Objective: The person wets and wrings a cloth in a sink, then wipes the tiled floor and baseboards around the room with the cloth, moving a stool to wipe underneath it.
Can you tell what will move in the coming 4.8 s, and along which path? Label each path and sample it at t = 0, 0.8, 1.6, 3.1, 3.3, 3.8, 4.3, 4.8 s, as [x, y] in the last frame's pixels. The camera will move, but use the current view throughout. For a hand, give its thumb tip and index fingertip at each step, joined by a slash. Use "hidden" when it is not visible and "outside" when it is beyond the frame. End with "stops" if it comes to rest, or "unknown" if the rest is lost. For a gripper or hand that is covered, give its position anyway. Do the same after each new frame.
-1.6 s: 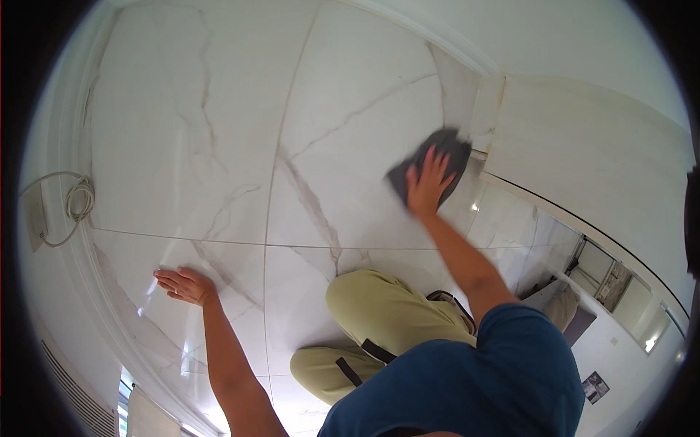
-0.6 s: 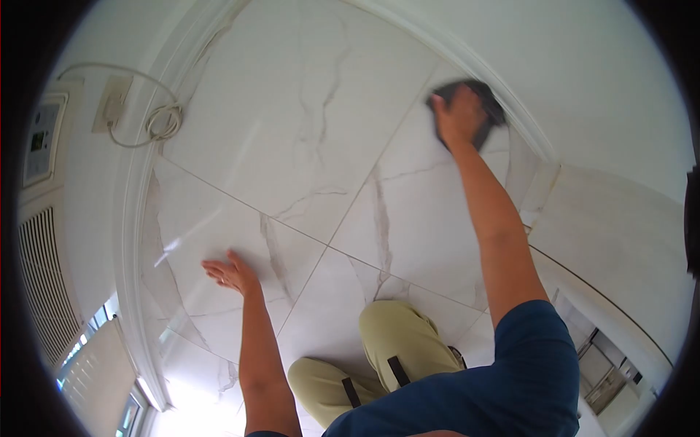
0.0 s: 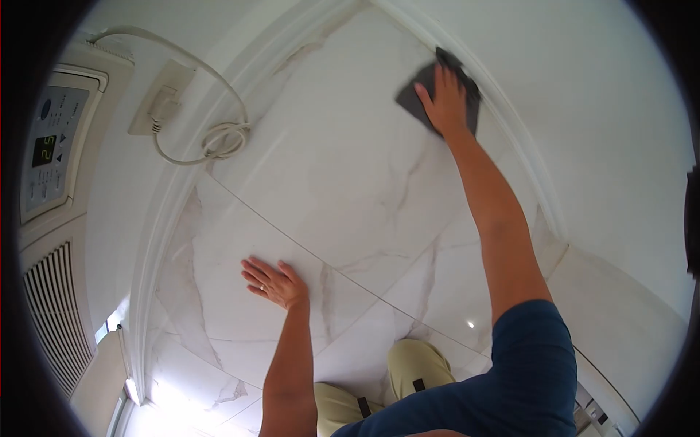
dark gray cloth: [440, 94] [374, 32] [361, 29] [464, 109] [410, 55] [400, 123] [292, 169] outside
right hand: [413, 89]/[437, 67] [365, 29]/[375, 12] [341, 27]/[348, 13] [445, 91]/[466, 85] [379, 48]/[397, 41] [374, 135]/[385, 101] [286, 159]/[289, 151] outside

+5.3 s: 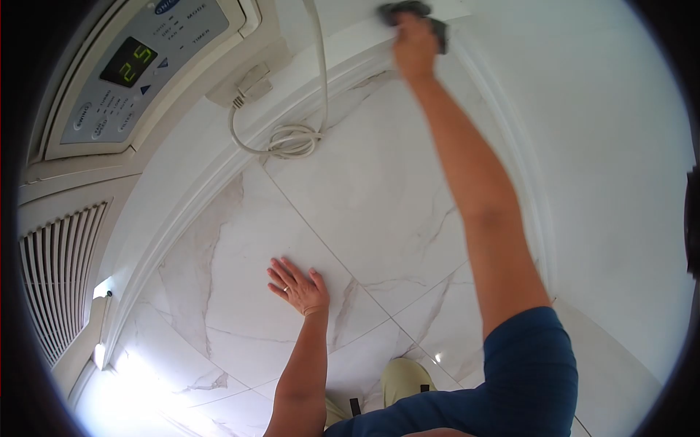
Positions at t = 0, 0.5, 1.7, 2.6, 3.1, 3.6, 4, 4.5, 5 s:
dark gray cloth: [416, 22] [446, 15] [140, 245] [214, 136] [282, 101] [328, 51] [355, 44] [290, 227] [339, 286]
right hand: [394, 33]/[388, 22] [437, 18]/[435, 3] [154, 265]/[129, 252] [219, 165]/[226, 155] [282, 122]/[279, 103] [320, 78]/[317, 59] [337, 56]/[346, 44] [306, 229]/[298, 207] [335, 292]/[331, 271]

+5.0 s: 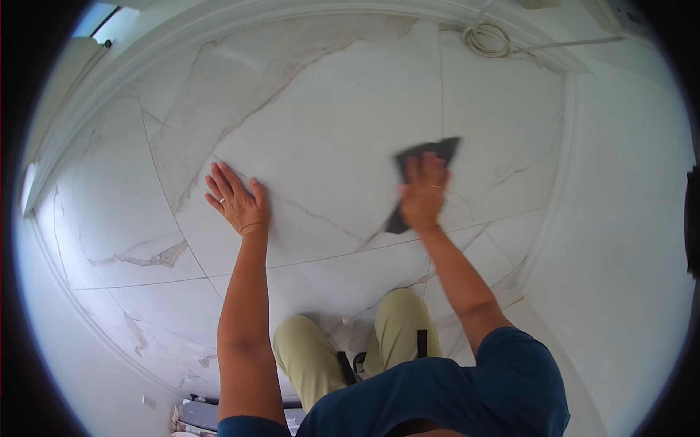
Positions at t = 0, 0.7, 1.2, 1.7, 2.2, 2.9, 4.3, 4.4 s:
dark gray cloth: [422, 175] [344, 193] [177, 242] [241, 233] [372, 242] [460, 257] [248, 258] [186, 266]
left hand: [253, 179]/[220, 163] [218, 256]/[190, 255] [223, 312]/[210, 320] [222, 311]/[209, 319] [219, 313]/[205, 321] [314, 289]/[290, 286] [231, 369]/[225, 374] [232, 369]/[225, 375]
right hand: [412, 180]/[424, 155] [340, 204]/[325, 181] [183, 265]/[171, 243] [230, 237]/[228, 217] [356, 248]/[360, 228] [442, 260]/[462, 250] [228, 257]/[224, 239] [175, 270]/[166, 254]

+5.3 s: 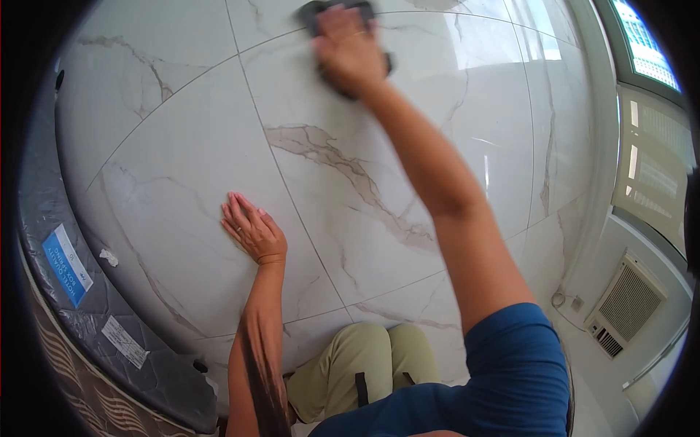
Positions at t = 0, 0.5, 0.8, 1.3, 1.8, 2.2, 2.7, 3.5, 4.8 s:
dark gray cloth: [345, 39] [520, 84] [221, 82] [352, 11] [444, 168] [127, 176] [239, 177] [219, 196] [237, 217]
crumpled white tissue: [108, 258] [108, 258] [108, 258] [108, 258] [108, 258] [108, 258] [115, 251] [127, 240] [147, 219]
left hand: [259, 211]/[237, 193] [257, 212]/[234, 194] [260, 212]/[238, 193] [261, 213]/[237, 195] [197, 286]/[174, 287] [194, 290]/[172, 290] [122, 260]/[111, 257] [132, 246]/[116, 239] [224, 295]/[207, 280]
right hand: [333, 54]/[340, 27] [515, 59]/[527, 60] [220, 115]/[217, 90] [329, 12]/outside [434, 149]/[454, 132] [117, 187]/[111, 165] [228, 177]/[222, 148] [203, 199]/[199, 171] [224, 230]/[223, 203]

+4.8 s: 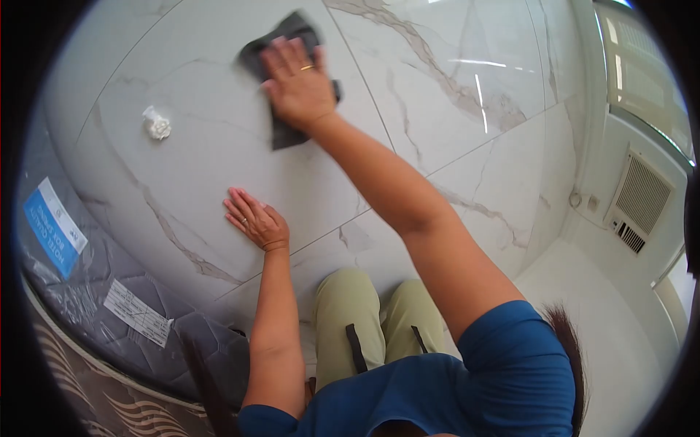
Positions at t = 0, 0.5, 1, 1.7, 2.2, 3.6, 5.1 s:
dark gray cloth: [290, 76] [487, 165] [430, 241] [434, 294] [458, 234] [430, 285] [366, 312]
left hand: [263, 203]/[239, 187] [263, 201]/[238, 186] [325, 194]/[309, 177] [407, 209]/[406, 191] unknown
right hand: [272, 95]/[272, 64] [493, 150]/[505, 158] [419, 245]/[428, 231] [430, 290]/[440, 286] [450, 241]/[461, 231] [424, 279]/[438, 272] [357, 309]/[365, 301]

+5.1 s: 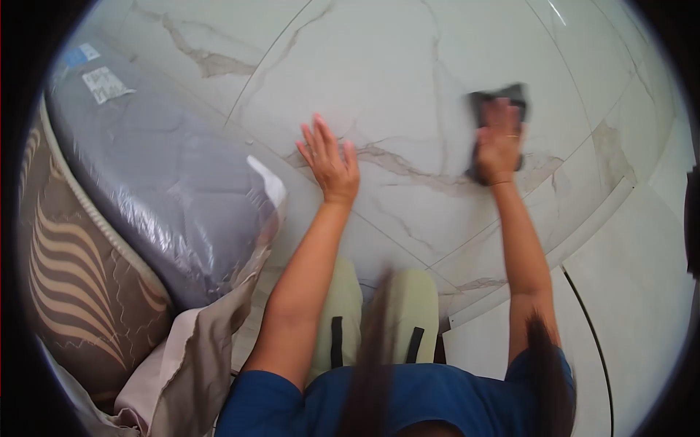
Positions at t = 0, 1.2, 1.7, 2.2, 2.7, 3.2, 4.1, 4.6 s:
dark gray cloth: [497, 127] [493, 282] [463, 342] [477, 348] [492, 293] [512, 159] [546, 217] [578, 182]
right hand: [480, 125]/[487, 100] [505, 286]/[510, 267] [477, 348]/[488, 339] [491, 353]/[504, 346] [493, 292]/[506, 286] [487, 158]/[508, 148] [536, 206]/[554, 200] [571, 171]/[586, 166]

